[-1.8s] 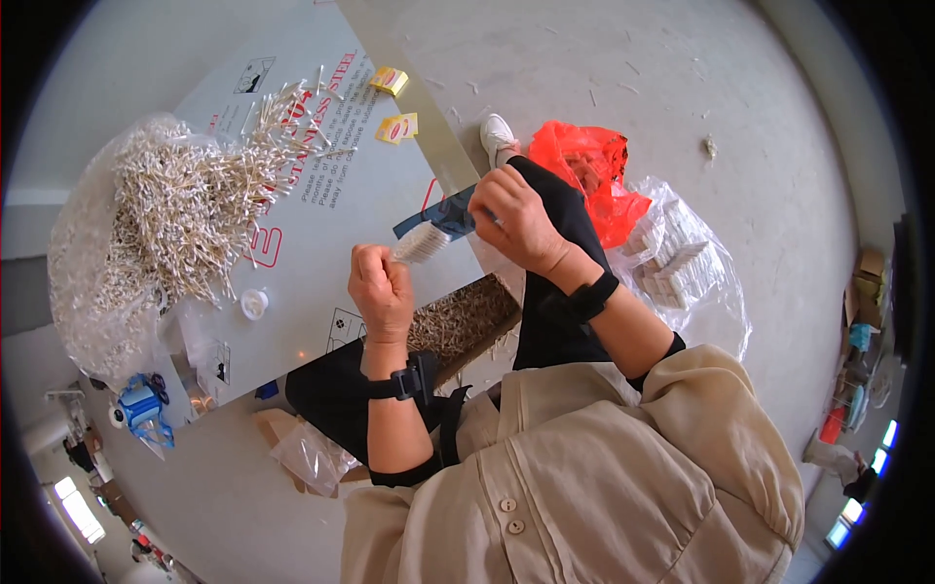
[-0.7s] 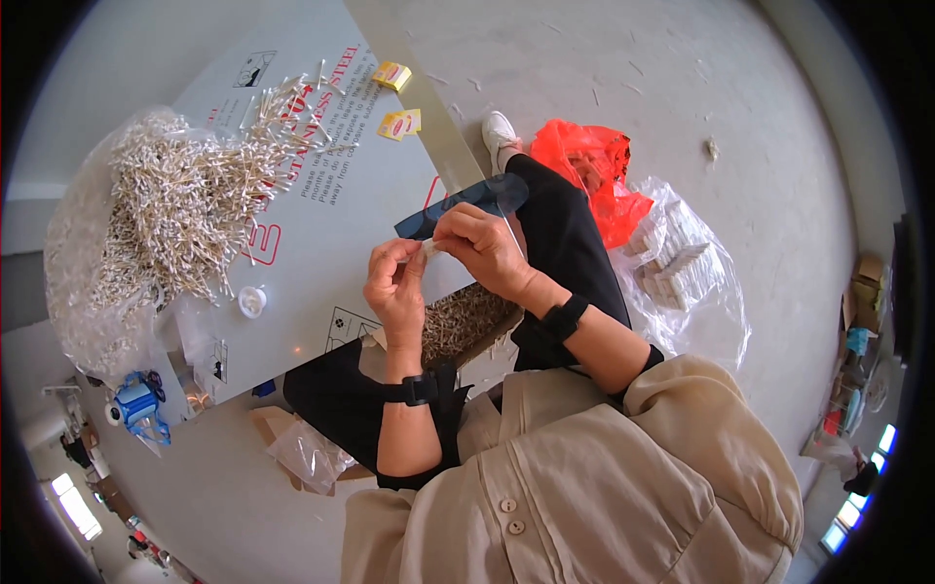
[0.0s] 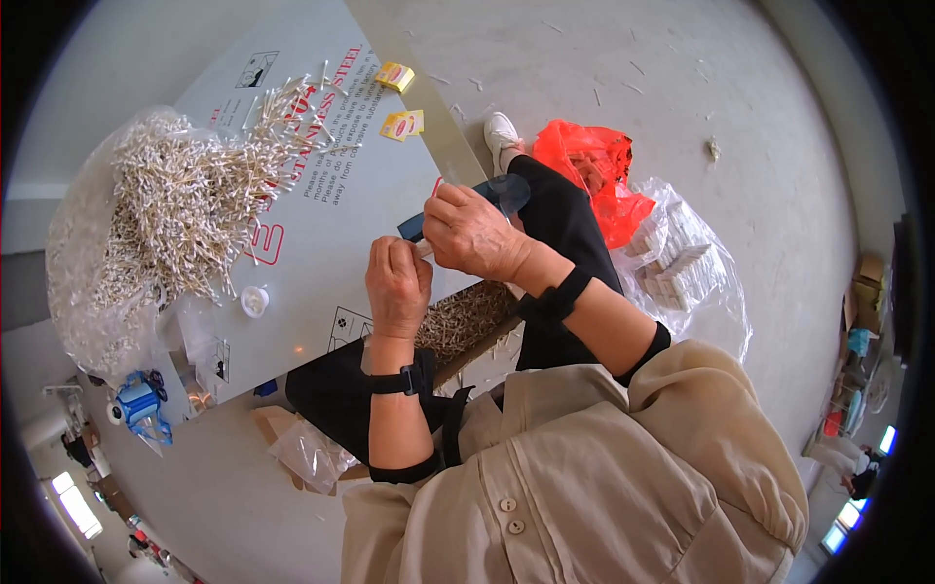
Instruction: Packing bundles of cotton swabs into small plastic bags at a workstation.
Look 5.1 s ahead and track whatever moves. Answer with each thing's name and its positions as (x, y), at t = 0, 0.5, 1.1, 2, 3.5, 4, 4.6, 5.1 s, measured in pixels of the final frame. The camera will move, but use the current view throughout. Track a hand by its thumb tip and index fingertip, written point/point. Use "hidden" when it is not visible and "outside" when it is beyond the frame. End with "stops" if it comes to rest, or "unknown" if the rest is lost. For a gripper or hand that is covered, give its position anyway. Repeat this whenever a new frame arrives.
small clear bag filled with cotton swabs: (422, 248) (414, 245) (424, 255) (423, 277) (436, 314) (439, 319) (435, 316) (426, 301)
left hand: (413, 252)/(410, 252) (396, 264)/(398, 261) (445, 309)/(435, 255) (446, 287)/(419, 256) (437, 329)/(436, 297) (414, 337)/(438, 305) (426, 349)/(434, 304) (419, 310)/(405, 284)
right hand: (437, 243)/(438, 233) (474, 236)/(476, 231) (468, 275)/(481, 288) (445, 293)/(445, 271) (457, 306)/(445, 289) (454, 310)/(445, 294) (453, 312)/(445, 292) (442, 319)/(437, 291)

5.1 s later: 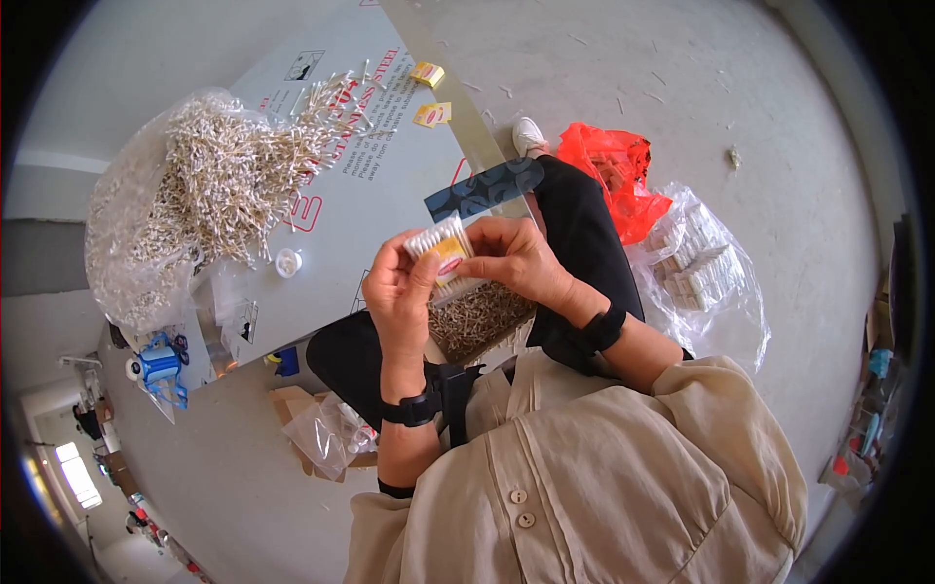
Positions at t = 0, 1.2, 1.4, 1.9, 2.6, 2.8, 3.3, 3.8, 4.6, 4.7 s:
small clear bag filled with cotton swabs: (443, 253) (455, 232) (457, 232) (462, 232) (460, 237) (458, 229) (458, 229) (458, 234) (459, 241) (460, 244)
left hand: (435, 257)/(425, 235) (455, 235)/(451, 220) (453, 233)/(455, 220) (444, 234)/(453, 225) (460, 232)/(454, 221) (461, 237)/(450, 220) (446, 235)/(447, 220) (441, 238)/(449, 229) (463, 246)/(453, 226) (460, 248)/(453, 227)
right hand: (456, 270)/(454, 247) (462, 239)/(456, 226) (464, 239)/(459, 227) (466, 244)/(460, 228) (467, 243)/(458, 223) (468, 237)/(459, 215) (468, 229)/(463, 218) (467, 230)/(463, 225) (472, 245)/(463, 226) (472, 251)/(462, 227)

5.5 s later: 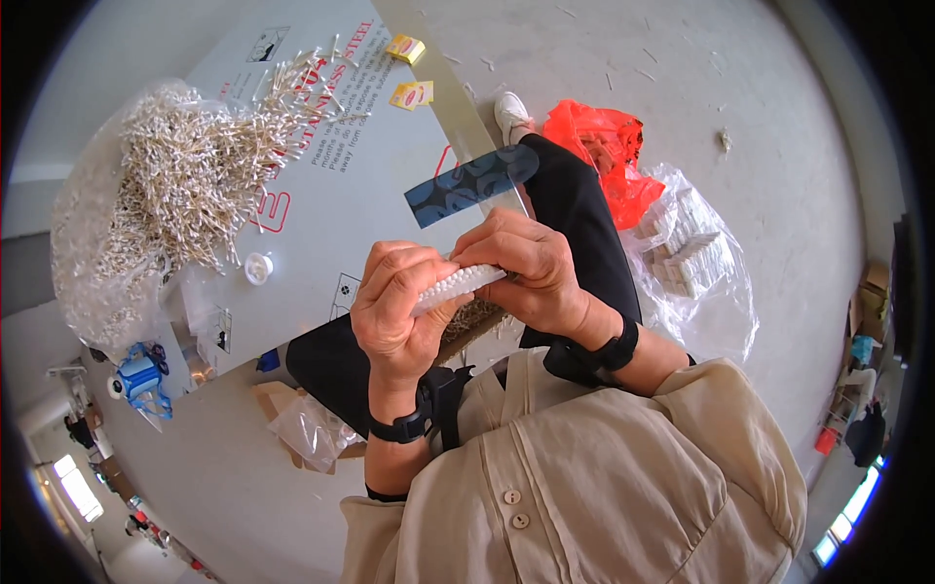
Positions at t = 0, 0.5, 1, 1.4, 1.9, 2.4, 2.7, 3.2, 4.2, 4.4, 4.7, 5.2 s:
small clear bag filled with cotton swabs: (459, 286) (462, 296) (462, 306) (461, 304) (454, 279) (464, 270) (433, 293) (487, 281) (621, 136) hidden hidden hidden
left hand: (480, 288)/(452, 265) (486, 297)/(455, 270) (478, 306)/(452, 277) (495, 308)/(457, 272) (438, 268)/(424, 251) (437, 267)/(429, 271) (429, 284)/(423, 288) (455, 260)/(461, 256) (418, 274)/(412, 275) (377, 276)/(372, 280) (265, 285)/(265, 288) (274, 257)/(269, 258)
right hand: (471, 287)/(460, 264) (474, 290)/(465, 270) (470, 295)/(465, 271) (468, 298)/(462, 270) (459, 292)/(459, 269) (463, 280)/(458, 260) (448, 296)/(462, 283) (489, 257)/(501, 245) (645, 150)/(649, 146) (602, 154)/(605, 154) (477, 230)/(481, 226) (445, 247)/(449, 245)

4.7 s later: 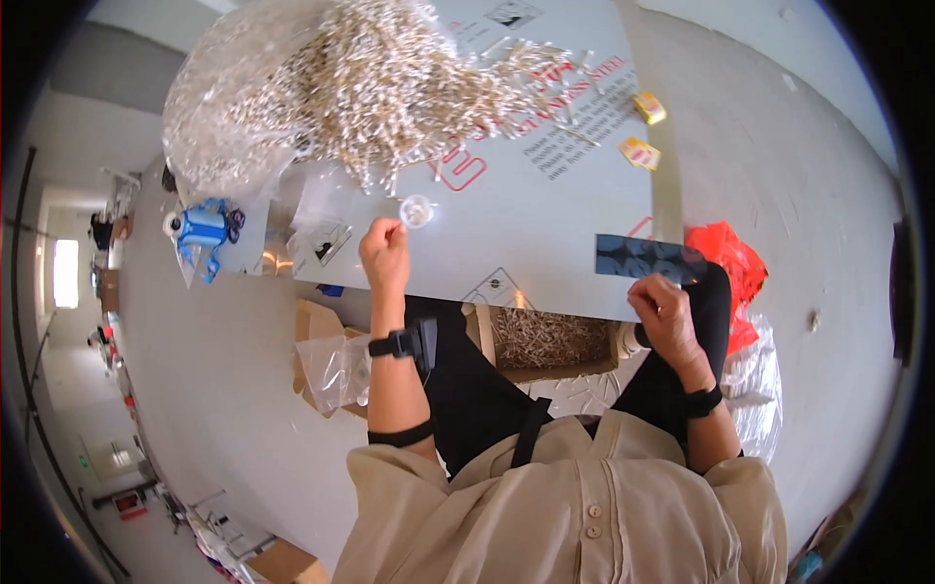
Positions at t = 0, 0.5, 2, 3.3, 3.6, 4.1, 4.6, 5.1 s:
empty small clear plastic bag: hidden hidden hidden hidden hidden hidden (642, 274) (715, 318)
left hand: (409, 224)/(406, 227) (430, 204)/(425, 202) (467, 273)/(466, 277) (520, 303)/(513, 303) (493, 303)/(489, 299) (520, 311)/(513, 313) (620, 300)/(618, 292) (708, 336)/(700, 328)
right hand: (636, 298)/(641, 297) (593, 293)/(597, 293) (534, 269)/(542, 278) (508, 286)/(526, 300) (517, 274)/(538, 283) (523, 280)/(545, 285) (645, 300)/(651, 319) (698, 329)/(700, 322)

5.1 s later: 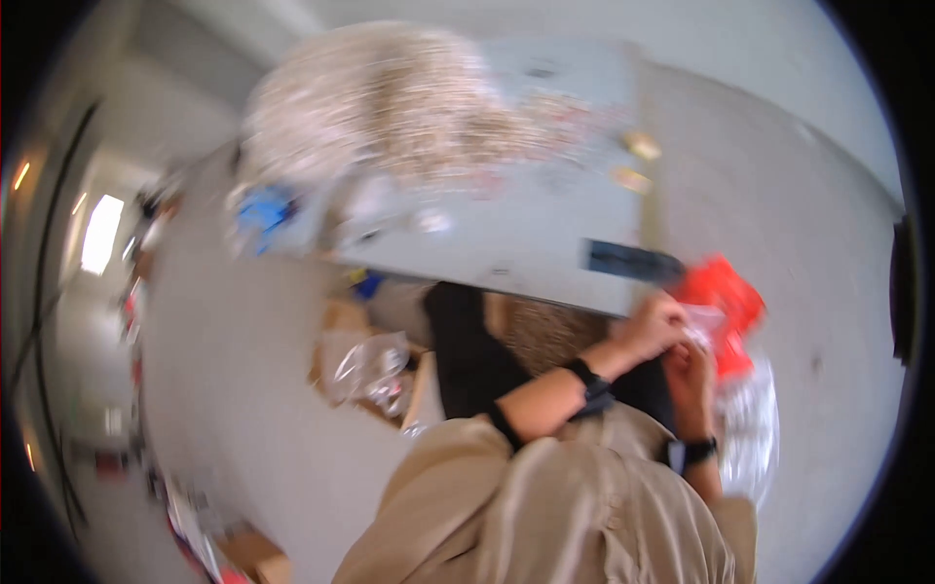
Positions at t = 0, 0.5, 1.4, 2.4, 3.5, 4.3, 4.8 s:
empty small clear plastic bag: (701, 324) (720, 306) (701, 284) (705, 288) (679, 274) (666, 273) (667, 271)
left hand: (692, 335)/(685, 329) (683, 299)/(692, 286) (671, 290)/(681, 269) (670, 294)/(680, 262) (656, 253)/(652, 252) (646, 246)/(645, 249) (634, 249)/(637, 244)
right hand: (687, 338)/(689, 332) (696, 308)/(694, 311) (682, 291)/(680, 295) (686, 296)/(683, 299) (653, 279)/(653, 287) (632, 288)/(638, 298) (658, 283)/(655, 297)

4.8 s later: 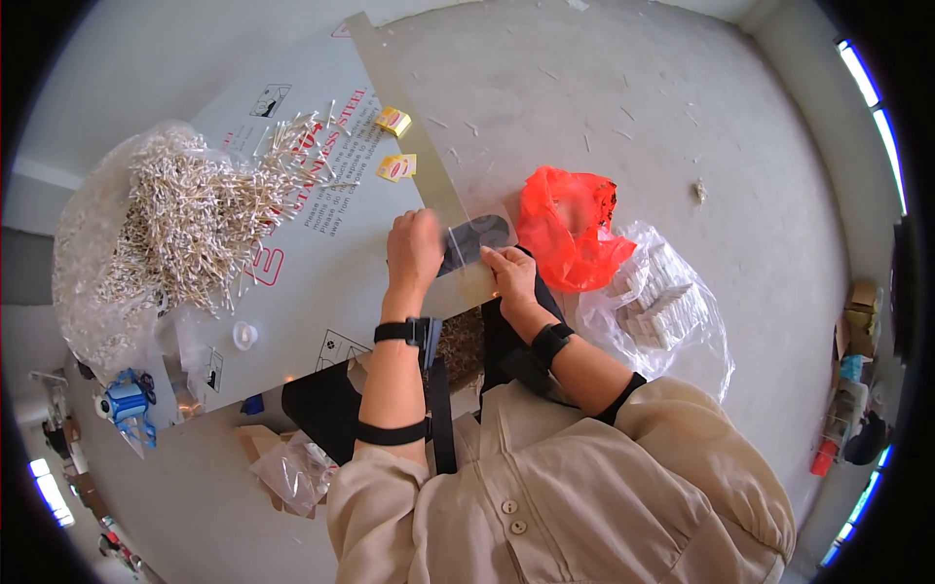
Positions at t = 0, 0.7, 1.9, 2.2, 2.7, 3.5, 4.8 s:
small bunch of loose cotton swabs: hidden hidden hidden hidden (264, 223) (325, 221) (337, 256)
left hand: (434, 235)/(433, 227) (466, 283)/(451, 239) (499, 277)/(480, 233) (416, 271)/(391, 246) (283, 241)/(274, 226) (318, 240)/(306, 230) (319, 280)/(318, 264)
right hand: (478, 250)/(483, 263) (488, 230)/(493, 238) (498, 217)/(491, 210) (514, 209)/(521, 196) (419, 293)/(426, 293) (418, 298)/(425, 295) (368, 253)/(351, 237)

